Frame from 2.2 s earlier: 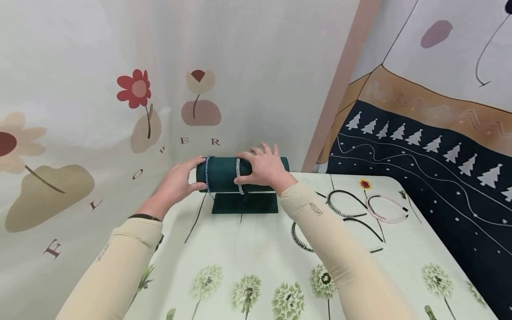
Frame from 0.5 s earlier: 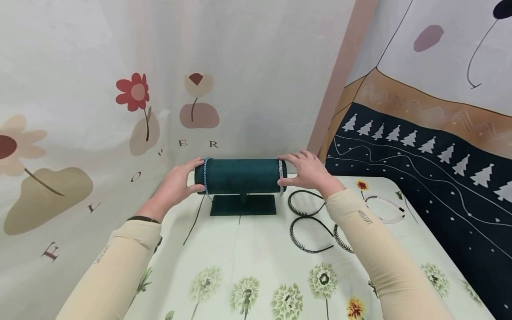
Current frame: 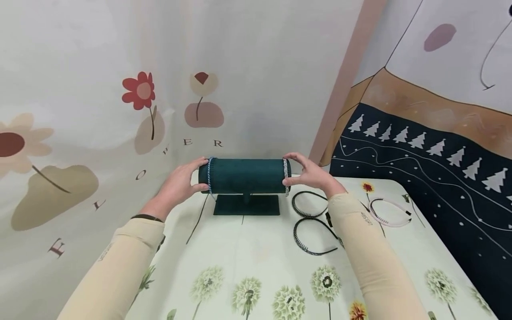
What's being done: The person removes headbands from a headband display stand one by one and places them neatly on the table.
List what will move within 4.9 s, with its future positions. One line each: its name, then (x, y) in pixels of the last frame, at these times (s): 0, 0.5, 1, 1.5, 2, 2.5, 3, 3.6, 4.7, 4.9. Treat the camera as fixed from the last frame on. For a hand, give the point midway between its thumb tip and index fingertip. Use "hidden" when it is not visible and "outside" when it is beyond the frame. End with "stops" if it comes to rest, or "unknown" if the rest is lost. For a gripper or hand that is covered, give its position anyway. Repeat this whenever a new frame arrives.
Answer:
black headband with silver beaded trim: (286, 174) (286, 173) (286, 173) (294, 172) (333, 186) (376, 214) (398, 244) stops
right hand: (277, 169) (278, 170) (277, 174) (284, 172) (322, 180) (362, 214) (390, 246) stops

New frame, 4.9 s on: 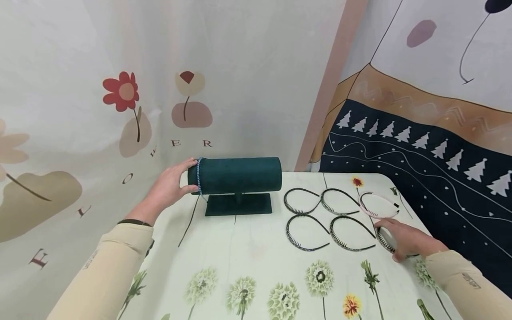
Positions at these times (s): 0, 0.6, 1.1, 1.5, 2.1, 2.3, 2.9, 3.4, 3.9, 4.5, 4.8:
black headband with silver beaded trim: (385, 239) (385, 239) (385, 238) (386, 238) (386, 238) (385, 238) (384, 237) (398, 235) stops
right hand: (379, 242) (380, 242) (380, 238) (381, 237) (380, 236) (381, 236) (381, 235) (355, 191) (232, 159) (193, 173) (200, 173)

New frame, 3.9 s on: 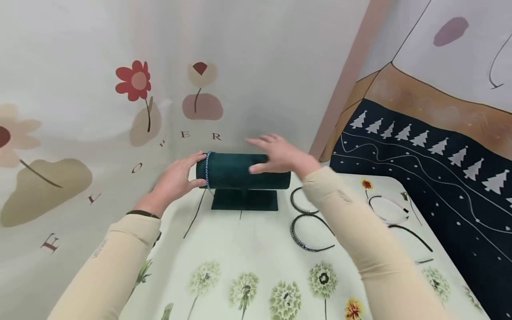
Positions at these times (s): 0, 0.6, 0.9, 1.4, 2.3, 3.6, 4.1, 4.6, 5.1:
blue beaded headband: (207, 171) (207, 173) (213, 173) (226, 174) (253, 174) (286, 171) (312, 174) (325, 198) (295, 220)
right hand: (242, 155) (201, 167) (209, 167) (222, 168) (249, 170) (275, 171) (305, 169) (314, 189) (285, 220)

